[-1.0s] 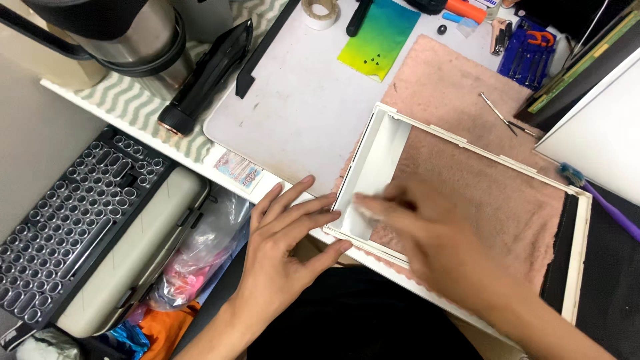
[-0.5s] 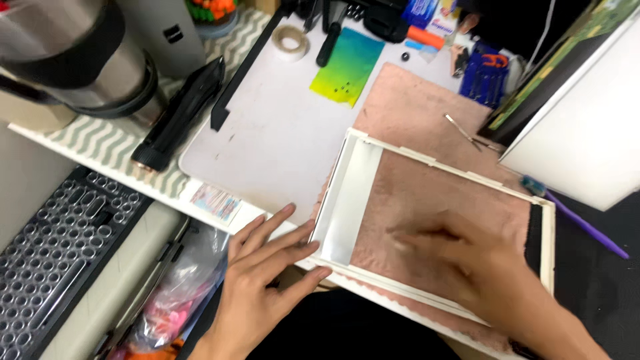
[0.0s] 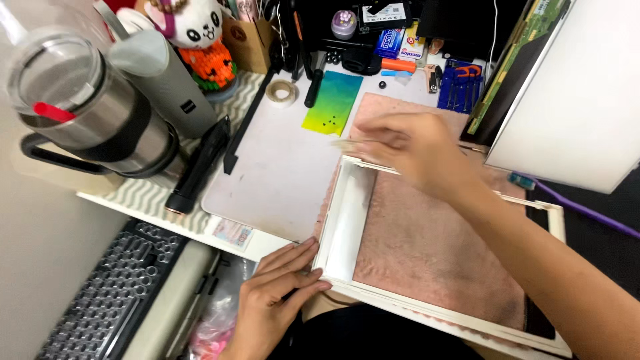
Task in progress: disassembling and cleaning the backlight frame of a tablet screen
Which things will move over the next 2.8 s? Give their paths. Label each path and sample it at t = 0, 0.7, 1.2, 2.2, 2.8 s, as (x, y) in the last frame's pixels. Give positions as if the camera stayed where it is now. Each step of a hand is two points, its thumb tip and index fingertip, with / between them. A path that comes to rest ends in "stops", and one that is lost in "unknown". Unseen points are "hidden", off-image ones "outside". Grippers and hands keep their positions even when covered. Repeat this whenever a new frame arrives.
crumpled off-white cleaning wipe: (348, 146) (290, 129) stops
white translucent backlight sheet: (578, 90) (578, 90) (578, 90) (599, 57) (629, 44)
left hand: (326, 284)/(322, 276) (338, 221)/(338, 197) (321, 214)/(324, 191) (432, 181)/(438, 165) (468, 179)/(472, 164)
right hand: (361, 150)/(358, 123) (570, 254)/(558, 240) outside outside outside

